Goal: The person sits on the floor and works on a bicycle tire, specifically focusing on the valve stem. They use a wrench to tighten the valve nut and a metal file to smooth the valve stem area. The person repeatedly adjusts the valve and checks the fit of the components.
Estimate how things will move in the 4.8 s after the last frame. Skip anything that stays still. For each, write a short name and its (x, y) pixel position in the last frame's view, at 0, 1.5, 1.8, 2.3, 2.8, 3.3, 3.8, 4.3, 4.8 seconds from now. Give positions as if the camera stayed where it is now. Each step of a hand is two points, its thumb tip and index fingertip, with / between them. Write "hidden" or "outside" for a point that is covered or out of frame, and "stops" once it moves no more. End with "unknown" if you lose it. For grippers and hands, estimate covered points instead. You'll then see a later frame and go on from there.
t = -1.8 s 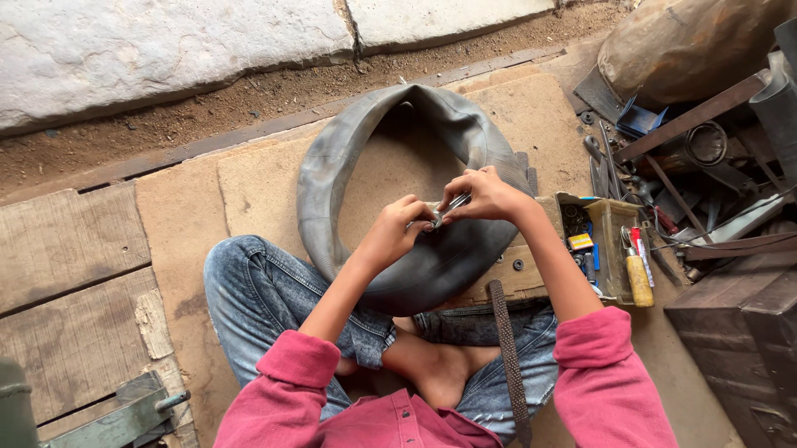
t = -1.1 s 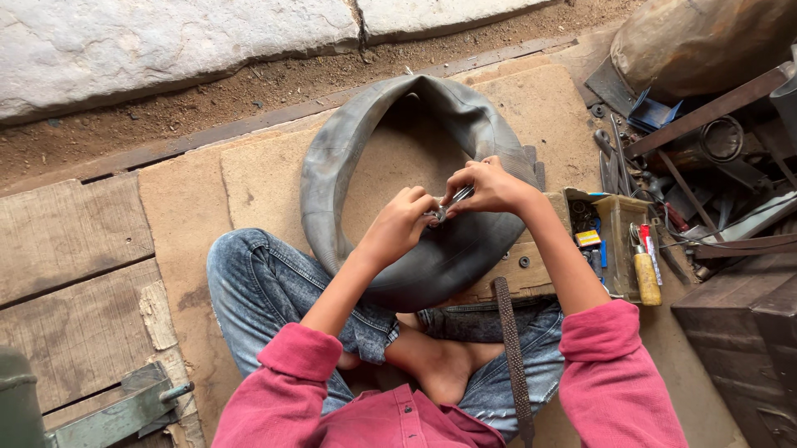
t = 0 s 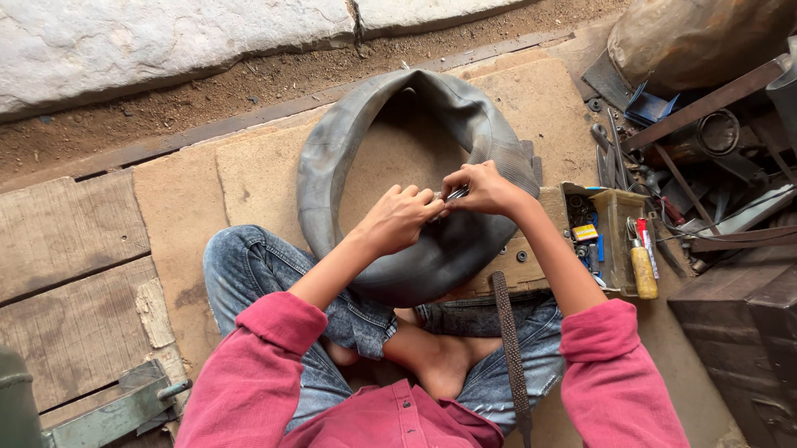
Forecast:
silver open-ended wrench: (460, 193) (457, 190) (459, 189) (458, 189) (450, 185) (437, 186) stops
left hand: (420, 218)/(436, 210) (419, 225)/(443, 218) (415, 229)/(436, 220) (426, 230)/(429, 210) (426, 228)/(424, 218) (428, 229)/(422, 221) (428, 229)/(419, 219) (437, 231)/(419, 212) (438, 232)/(420, 217)
right hand: (446, 209)/(450, 200) (450, 219)/(447, 207) (453, 216)/(453, 205) (450, 218)/(448, 205) (445, 215)/(441, 206) (443, 214)/(434, 208) (432, 219)/(435, 208) (427, 219)/(435, 204) (429, 221)/(441, 204)

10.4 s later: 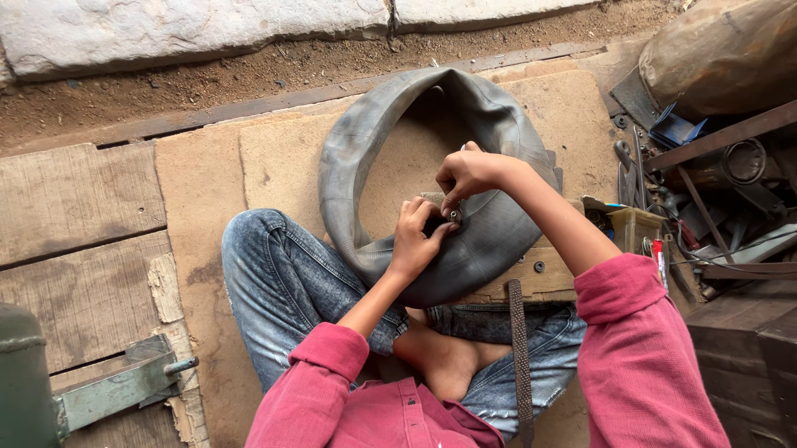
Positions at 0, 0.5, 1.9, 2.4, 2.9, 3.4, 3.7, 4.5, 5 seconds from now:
grey rubber inner tube: (470, 246) (470, 247) (466, 253) (463, 255) (459, 260) (455, 261) (453, 262) (443, 268) (431, 274)
silver open-ended wrench: (458, 180) (466, 186) (477, 198) (482, 200) (485, 207) (485, 212) (485, 217) (478, 230) (471, 238)
left hand: (454, 225)/(439, 217) (450, 225)/(441, 214) (447, 229)/(439, 222) (447, 226)/(443, 208) (445, 226)/(443, 207) (443, 223)/(443, 215) (443, 222)/(443, 211) (439, 220)/(439, 215) (437, 220)/(439, 215)
right hand: (447, 214)/(464, 197) (449, 212)/(462, 205) (462, 225)/(459, 208) (462, 223)/(463, 208) (460, 225)/(464, 209) (456, 222)/(468, 212) (454, 221)/(467, 214) (452, 224)/(463, 220) (447, 222)/(470, 227)

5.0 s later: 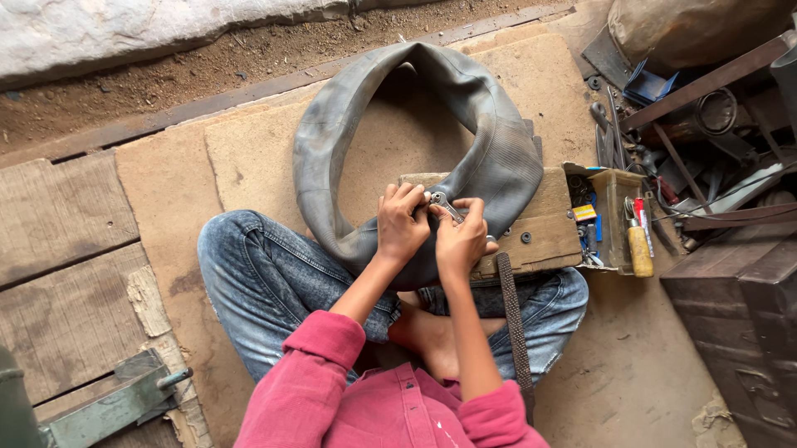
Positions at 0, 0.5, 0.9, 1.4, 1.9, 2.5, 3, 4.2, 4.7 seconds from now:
grey rubber inner tube: (423, 259) (435, 251) (456, 233) (457, 232) (455, 228) (455, 233) (457, 230) (453, 234) (449, 238)
silver open-ended wrench: (460, 219) (472, 208) (474, 189) (472, 190) (459, 173) (478, 157) (467, 161) (465, 180) (465, 187)
right hand: (434, 205)/(457, 207) (440, 212)/(463, 204) (479, 200)/(485, 179) (455, 201)/(463, 188) (448, 198)/(465, 177) (488, 146)/(481, 138) (473, 145)/(477, 145) (456, 196)/(467, 177) (448, 205)/(463, 183)

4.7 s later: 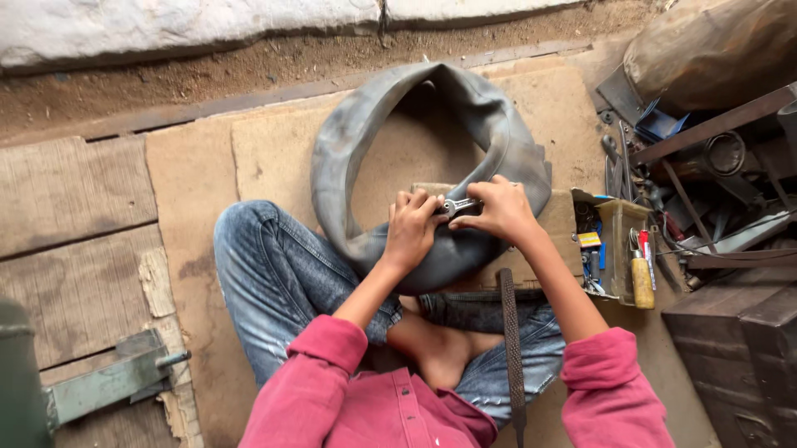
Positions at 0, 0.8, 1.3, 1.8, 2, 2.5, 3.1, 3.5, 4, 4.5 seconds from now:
grey rubber inner tube: (455, 249) (452, 252) (450, 253) (446, 253) (444, 254) (439, 256) (432, 262) (432, 263) (430, 264) (423, 271)
silver open-ended wrench: (474, 202) (475, 210) (475, 218) (472, 222) (470, 221) (467, 223) (462, 231) (457, 232) (453, 235) (446, 239)
right hand: (456, 217)/(472, 198) (457, 210)/(477, 215) (460, 215)/(477, 218) (458, 214)/(475, 223) (457, 214)/(474, 227) (455, 215)/(470, 232) (451, 217)/(464, 238) (453, 224)/(459, 244) (452, 233)/(444, 245) (447, 235)/(438, 246)

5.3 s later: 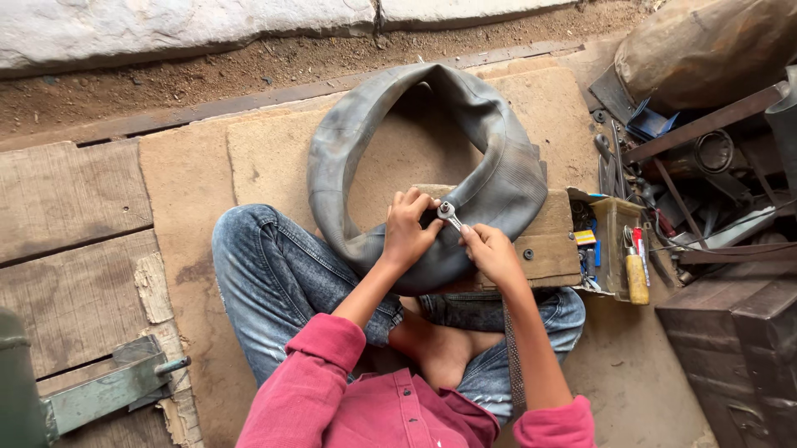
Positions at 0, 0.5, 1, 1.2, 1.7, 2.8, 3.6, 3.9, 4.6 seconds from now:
grey rubber inner tube: (443, 255) (454, 244) (454, 239) (455, 237) (456, 235) (433, 254) (448, 255) (446, 253) (438, 256)
silver open-ended wrench: (464, 231) (495, 209) (473, 198) (472, 191) (466, 188) (462, 222) (483, 225) (478, 231) (466, 238)
left hand: (441, 222)/(435, 207) (435, 215)/(434, 201) (433, 210)/(433, 199) (433, 209)/(433, 199) (435, 207)/(434, 192) (427, 212)/(439, 202) (452, 227)/(432, 208) (448, 223)/(437, 213) (444, 218)/(434, 211)
right hand: (463, 227)/(463, 245) (484, 210)/(498, 213) (457, 214)/(486, 200) (461, 204)/(478, 191) (461, 202)/(458, 182) (449, 214)/(460, 216) (476, 221)/(462, 228) (477, 220)/(472, 236) (471, 230)/(460, 242)

